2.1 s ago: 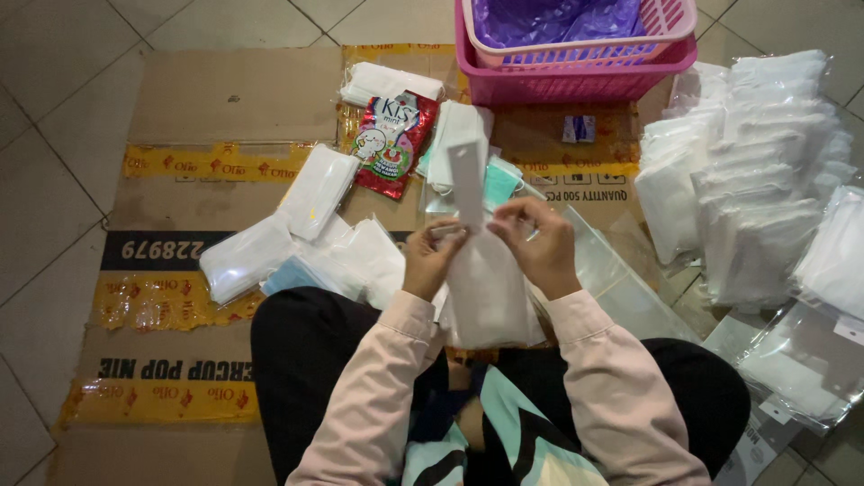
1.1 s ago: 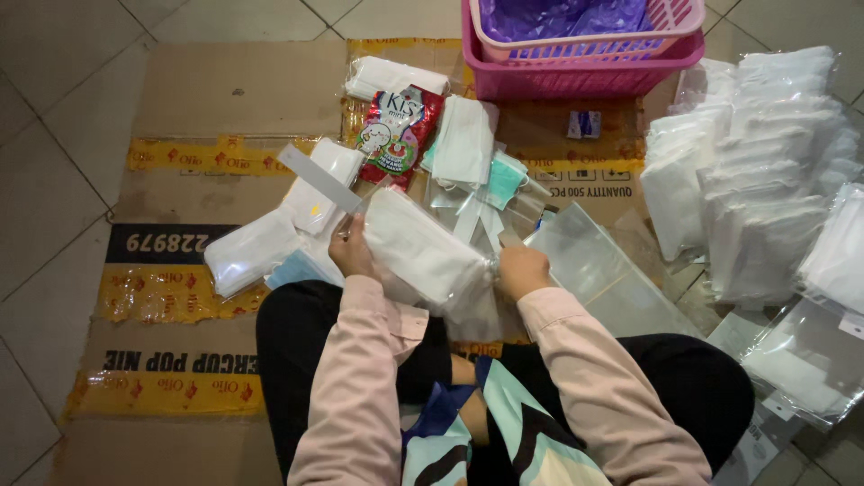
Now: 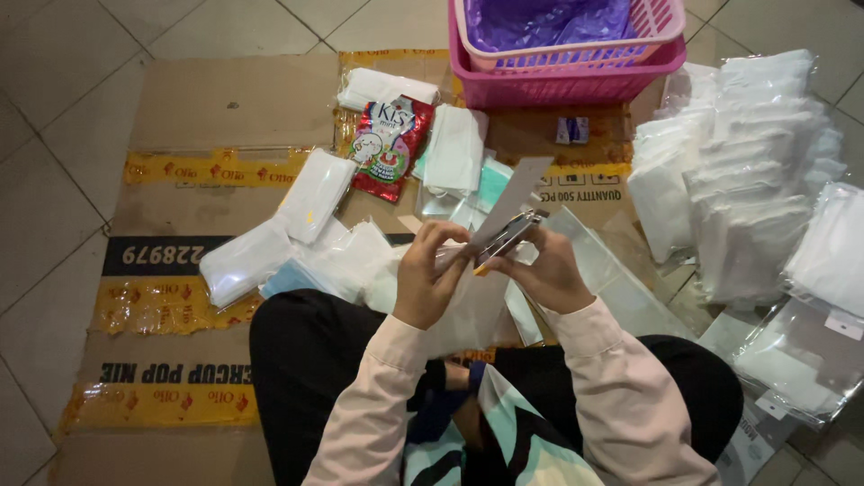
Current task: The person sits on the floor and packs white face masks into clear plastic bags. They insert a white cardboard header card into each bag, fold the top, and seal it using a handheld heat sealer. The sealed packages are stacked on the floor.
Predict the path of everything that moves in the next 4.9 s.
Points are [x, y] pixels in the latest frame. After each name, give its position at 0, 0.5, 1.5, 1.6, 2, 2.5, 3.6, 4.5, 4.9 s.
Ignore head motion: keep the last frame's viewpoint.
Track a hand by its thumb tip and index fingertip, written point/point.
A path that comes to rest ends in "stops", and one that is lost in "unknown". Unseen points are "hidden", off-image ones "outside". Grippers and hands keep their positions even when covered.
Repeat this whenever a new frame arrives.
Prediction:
cardboard hanger strip with mask packets: [473, 290] [519, 324] [440, 269] [429, 279] [412, 282] [415, 247] stops
metal stapler with orange tip: [508, 239] [507, 245] [578, 205] [543, 224] hidden hidden hidden hidden hidden
white mask in clear bag: [315, 194] [315, 194] [315, 194] [315, 194] [315, 194] [320, 188] [452, 303] [464, 314] [466, 316]
left hand: [472, 250]/[470, 238] [487, 277]/[471, 254] [439, 272]/[406, 238] [440, 267]/[408, 240] [419, 255]/[383, 235] [338, 217]/[323, 201] [435, 251]/[438, 232] [444, 257]/[451, 253] [430, 254]/[444, 244]
right hand: [485, 265]/[497, 247] [468, 268]/[491, 259] [546, 215]/[580, 195] [523, 241]/[557, 214] [502, 287]/[514, 269] [499, 283]/[511, 275] [462, 265]/[459, 242] [483, 241]/[469, 231] [500, 247]/[476, 240]

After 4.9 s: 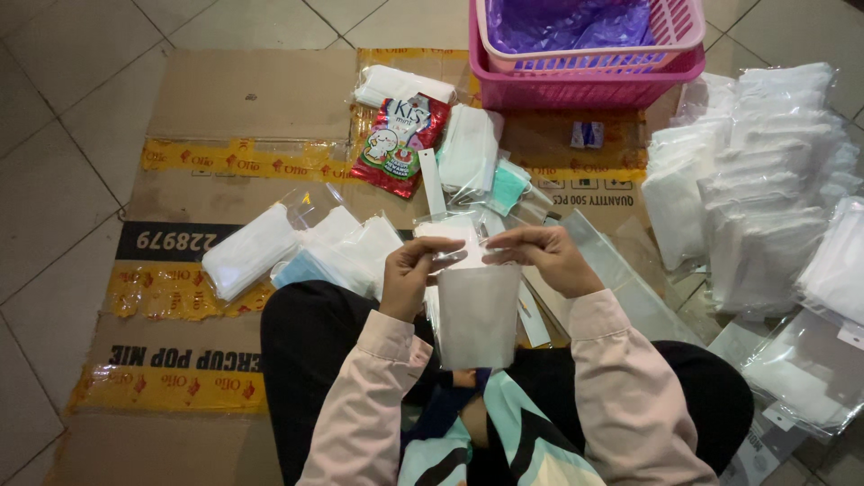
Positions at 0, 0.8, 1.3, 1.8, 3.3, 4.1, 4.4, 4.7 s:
cardboard hanger strip with mask packets: [452, 232] [452, 232] [452, 232] [454, 283] [467, 273] [439, 271] [444, 269] [472, 269]
metal stapler with orange tip: hidden hidden hidden hidden hidden hidden [506, 268] [575, 194]
white mask in clear bag: [477, 311] [475, 309] [481, 309] [523, 281] [456, 246] [421, 244] [435, 261] [470, 274]
left hand: [441, 250]/[455, 241] [458, 252]/[456, 247] [469, 256]/[457, 251] [439, 217]/[434, 209] [416, 199]/[407, 195] [382, 205]/[371, 203] [413, 200]/[399, 187] [465, 227]/[457, 209]
right hand: [511, 246]/[487, 238] [498, 255]/[482, 246] [480, 252]/[475, 240] [526, 217]/[530, 213] [528, 229]/[536, 230] [510, 283]/[513, 288] [502, 278]/[515, 279] [549, 201]/[555, 177]

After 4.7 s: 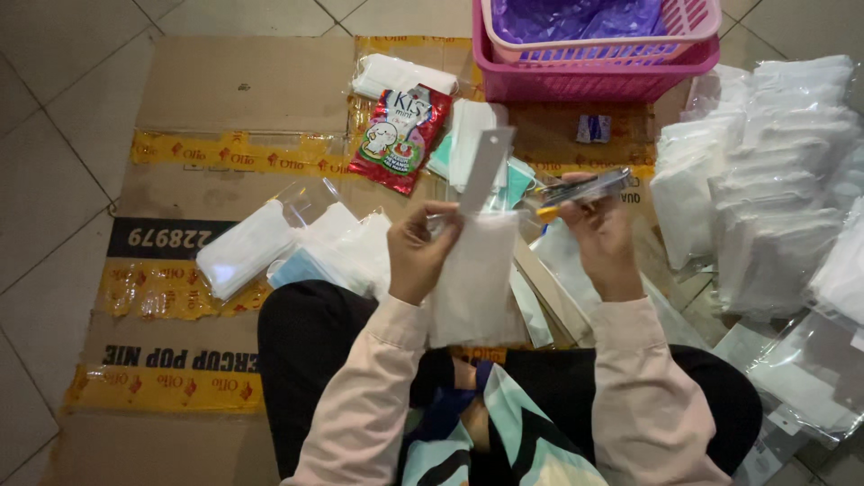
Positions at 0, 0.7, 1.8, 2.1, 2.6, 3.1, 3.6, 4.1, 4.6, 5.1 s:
cardboard hanger strip with mask packets: [475, 270] [491, 286] [473, 272] [422, 265] [462, 290] [469, 287] [469, 284] [477, 288] [463, 222] [463, 222]
metal stapler with orange tip: [585, 192] [530, 222] [586, 204] [533, 250] hidden hidden hidden hidden hidden hidden
white mask in clear bag: [474, 277] [491, 297] [470, 269] [395, 233] [455, 261] [463, 256] [464, 251] [471, 259] hidden hidden
white mask in clear bag: [470, 139] [470, 139] [470, 139] [470, 139] [470, 139] [470, 139] [490, 142] [605, 221] [519, 320] [503, 305]
left hand: [467, 225]/[460, 206] [495, 237]/[494, 218] [463, 280]/[434, 251] [405, 225]/[400, 216] [450, 254]/[408, 241] [454, 254]/[406, 217] [487, 331]/[488, 272] [483, 293]/[458, 232] [492, 260]/[486, 246] [461, 232]/[463, 219]
right hand: [557, 199]/[563, 173] [505, 242]/[518, 225] [560, 217]/[569, 209] [517, 264]/[542, 257] [508, 278]/[516, 274] [502, 244]/[496, 225] [511, 225]/[517, 190] [619, 180]/[623, 168] [567, 197]/[538, 194] [496, 226]/[490, 213]

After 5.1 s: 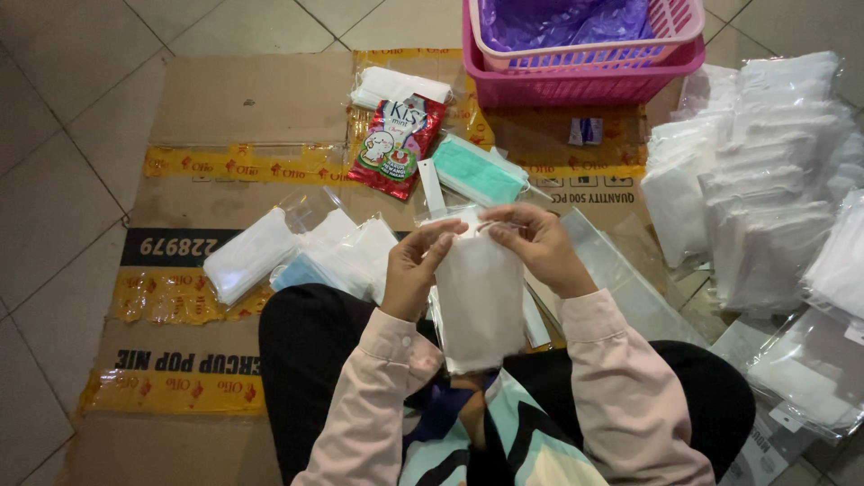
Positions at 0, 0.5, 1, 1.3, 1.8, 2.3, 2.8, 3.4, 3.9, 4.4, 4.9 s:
cardboard hanger strip with mask packets: [452, 219] [452, 219] [452, 219] [452, 219] [452, 219] [452, 219] [452, 219] [461, 280] [494, 259] [468, 275] [425, 292]
white mask in clear bag: [481, 297] [482, 314] [473, 305] [470, 305] [470, 303] [467, 303] [477, 301] [513, 275] [500, 282] [469, 290] [415, 303]
left hand: [451, 234]/[453, 221] [456, 238]/[465, 258] [434, 234]/[446, 225] [436, 239]/[447, 238] [451, 247]/[446, 232] [432, 248]/[448, 244] [467, 244]/[453, 224] [446, 214]/[448, 205] [472, 214]/[500, 203] [437, 223]/[427, 215] [383, 235]/[371, 233]
right hand: [484, 227]/[478, 215] [490, 225]/[485, 252] [500, 224]/[478, 215] [509, 233]/[485, 231] [487, 246]/[477, 224] [499, 241]/[478, 236] [472, 239]/[477, 237] [516, 218]/[520, 215] [500, 216]/[508, 212] [541, 188]/[535, 194] [500, 281]/[512, 280]

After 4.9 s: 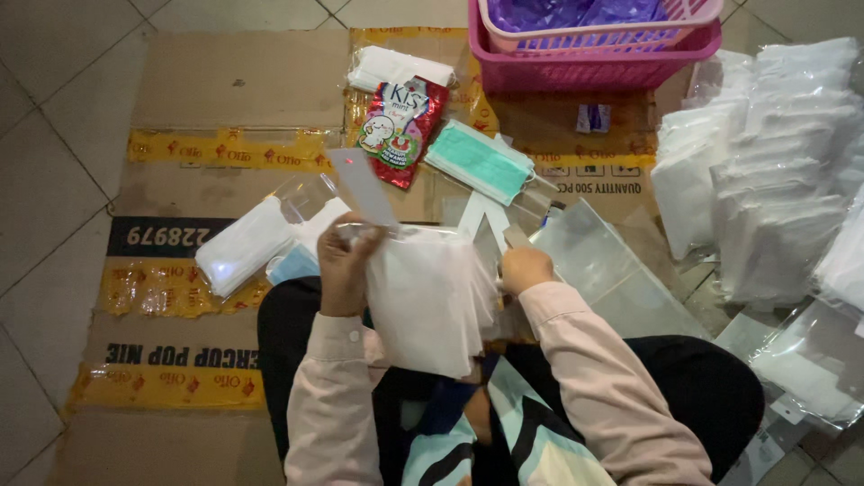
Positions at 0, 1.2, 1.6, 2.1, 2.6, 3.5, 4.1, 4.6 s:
cardboard hanger strip with mask packets: [432, 290] [487, 305] [485, 306] [443, 303] [462, 270] [440, 214] stops
white mask in clear bag: [421, 301] [487, 321] [487, 318] [445, 307] [455, 235] [452, 231] [452, 231] hidden
white mask in clear bag: [244, 244] [244, 244] [244, 244] [244, 244] [244, 244] [228, 251] [312, 215] [456, 310]
left hand: [387, 229]/[373, 227] [498, 274]/[488, 247] [498, 282]/[483, 257] [414, 226]/[395, 224] [433, 187]/[424, 187] [282, 230]/[266, 209] [365, 185]/[337, 160] [434, 229]/[442, 223]
right hand: [503, 273]/[514, 272] [496, 262]/[515, 250] [518, 234]/[525, 231] [503, 269]/[490, 256] [484, 249]/[493, 251] [517, 274]/[528, 274] [505, 220]/[496, 199] [490, 232]/[484, 221]

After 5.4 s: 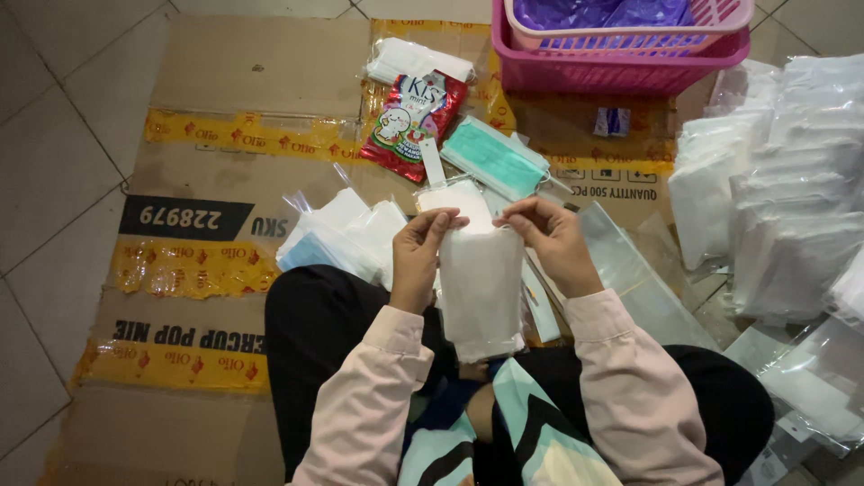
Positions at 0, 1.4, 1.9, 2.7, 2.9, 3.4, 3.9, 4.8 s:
cardboard hanger strip with mask packets: [456, 205] [456, 205] [456, 205] [469, 268] [474, 268] [496, 250] [519, 264] [470, 273]
white mask in clear bag: [482, 290] [483, 295] [483, 295] [548, 259] [555, 252] [562, 248] [540, 276] [469, 284]
left hand: [446, 213]/[458, 212] [464, 236]/[454, 217] [452, 239]/[459, 237] [441, 188]/[431, 180] [443, 192]/[439, 185] [516, 181]/[535, 174] [507, 214]/[498, 196] [463, 221]/[454, 210]
right hand: [506, 214]/[498, 212] [506, 241]/[498, 217] [516, 240]/[499, 241] [564, 204]/[569, 203] [573, 201]/[576, 201] [564, 207]/[570, 205] [550, 196]/[549, 198] [539, 222]/[537, 232]

